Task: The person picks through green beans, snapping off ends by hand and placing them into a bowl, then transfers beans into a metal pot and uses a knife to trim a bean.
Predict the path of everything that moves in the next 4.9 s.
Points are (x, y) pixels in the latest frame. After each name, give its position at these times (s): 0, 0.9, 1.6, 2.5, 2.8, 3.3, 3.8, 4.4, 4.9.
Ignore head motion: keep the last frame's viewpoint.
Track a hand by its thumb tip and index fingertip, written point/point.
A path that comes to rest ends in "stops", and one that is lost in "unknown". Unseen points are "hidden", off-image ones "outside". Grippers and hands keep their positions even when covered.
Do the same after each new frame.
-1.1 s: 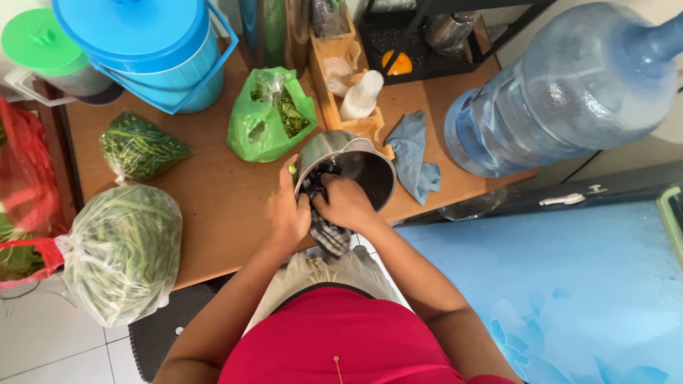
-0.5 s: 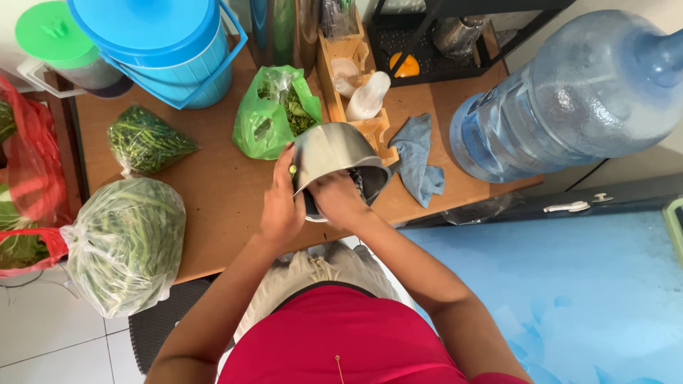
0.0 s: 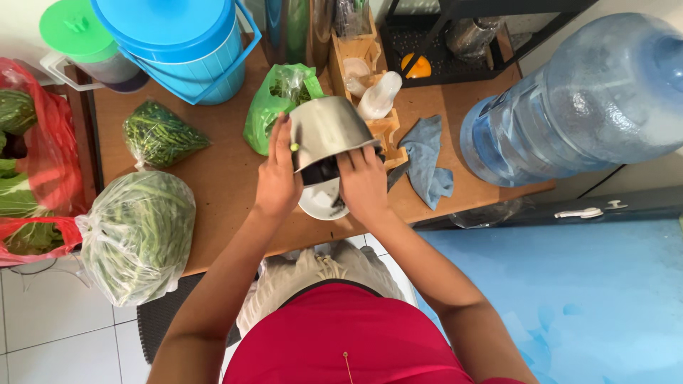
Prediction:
stainless steel pot: (331, 138) (332, 134) (354, 140) (478, 25) (457, 7) outside (422, 9) stops
black and white checkered cloth: (327, 175) (312, 201) (430, 152) stops
small white bowl: (324, 198) (324, 198) (324, 198) (324, 198) (324, 198) (324, 198) (324, 198) (324, 198) (337, 187)
short green bean piece: (295, 147) (292, 145) hidden (342, 146) (338, 152) (344, 145) (348, 142) (279, 190) (266, 203)
left hand: (290, 165)/(285, 117) (290, 160)/(285, 114) (317, 157)/(308, 126) (365, 148)/(350, 131) (362, 153)/(347, 138) (366, 143)/(352, 132) (368, 144)/(361, 132) (290, 190)/(288, 180) (280, 206)/(276, 199)
right hand: (346, 176)/(339, 155) (322, 191)/(317, 192) (399, 178)/(393, 156) (467, 58)/(483, 54) (452, 33)/(469, 31) (433, 28)/(445, 18) (430, 27)/outside (378, 177)/(383, 182) (350, 190)/(353, 189)

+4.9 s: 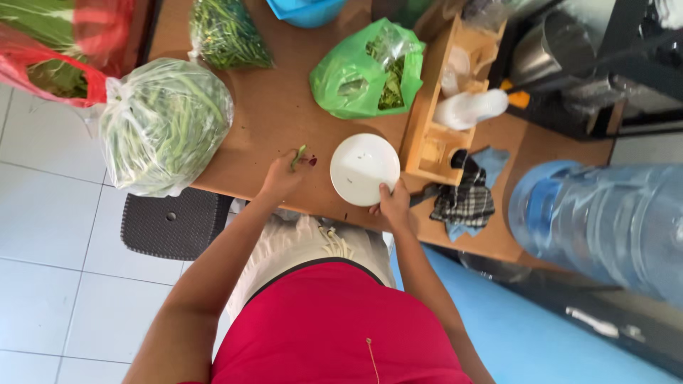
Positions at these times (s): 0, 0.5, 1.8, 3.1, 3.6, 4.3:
black and white checkered cloth: (464, 197) (464, 197) (290, 76) (310, 163) (378, 126) (378, 126)
small white bowl: (365, 170) (330, 203) (287, 221) (290, 197) (298, 210) (340, 262)
left hand: (309, 166)/(308, 157) (316, 189)/(320, 186) (255, 219)/(258, 215) (248, 190)/(258, 189) (262, 205)/(265, 201) (313, 257)/(316, 245)
right hand: (382, 181)/(383, 181) (425, 195)/(434, 186) (278, 80)/(263, 49) (299, 179)/(289, 164) (340, 155)/(347, 136) (351, 279)/(350, 272)

